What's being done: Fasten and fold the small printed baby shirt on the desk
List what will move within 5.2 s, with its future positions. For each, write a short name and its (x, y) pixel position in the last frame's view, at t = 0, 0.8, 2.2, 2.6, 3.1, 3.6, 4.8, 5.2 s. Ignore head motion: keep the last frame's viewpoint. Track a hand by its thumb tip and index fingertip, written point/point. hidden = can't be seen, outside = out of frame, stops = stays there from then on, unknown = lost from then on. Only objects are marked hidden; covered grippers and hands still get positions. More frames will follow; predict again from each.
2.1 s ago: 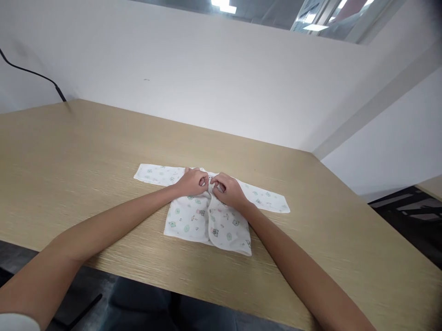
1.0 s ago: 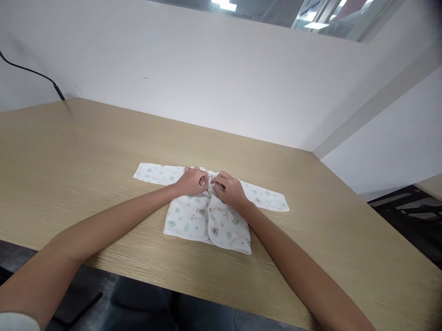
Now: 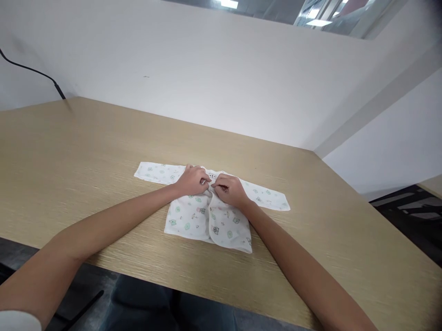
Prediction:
left hand: (205, 183)/(210, 184) (210, 184)/(206, 188) (211, 176)/(205, 184) (211, 176)/(206, 183) (212, 177)/(206, 183) (213, 177)/(208, 183) (211, 175)/(212, 178) (216, 184)/(222, 176)
right hand: (218, 185)/(213, 191) (219, 183)/(213, 186) (214, 177)/(214, 179) (213, 178)/(211, 182) (216, 177)/(216, 185) (216, 177)/(215, 185) (218, 178)/(219, 180) (219, 178)/(224, 184)

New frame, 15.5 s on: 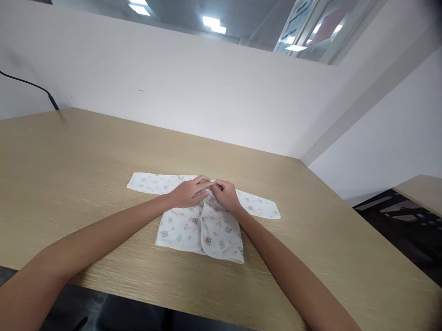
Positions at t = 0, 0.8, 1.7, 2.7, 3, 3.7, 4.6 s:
left hand: (209, 193)/(216, 185) (210, 195)/(216, 184) (211, 205)/(218, 183) (211, 207)/(218, 182) (210, 208)/(219, 184) (211, 206)/(218, 182) (210, 202)/(218, 184)

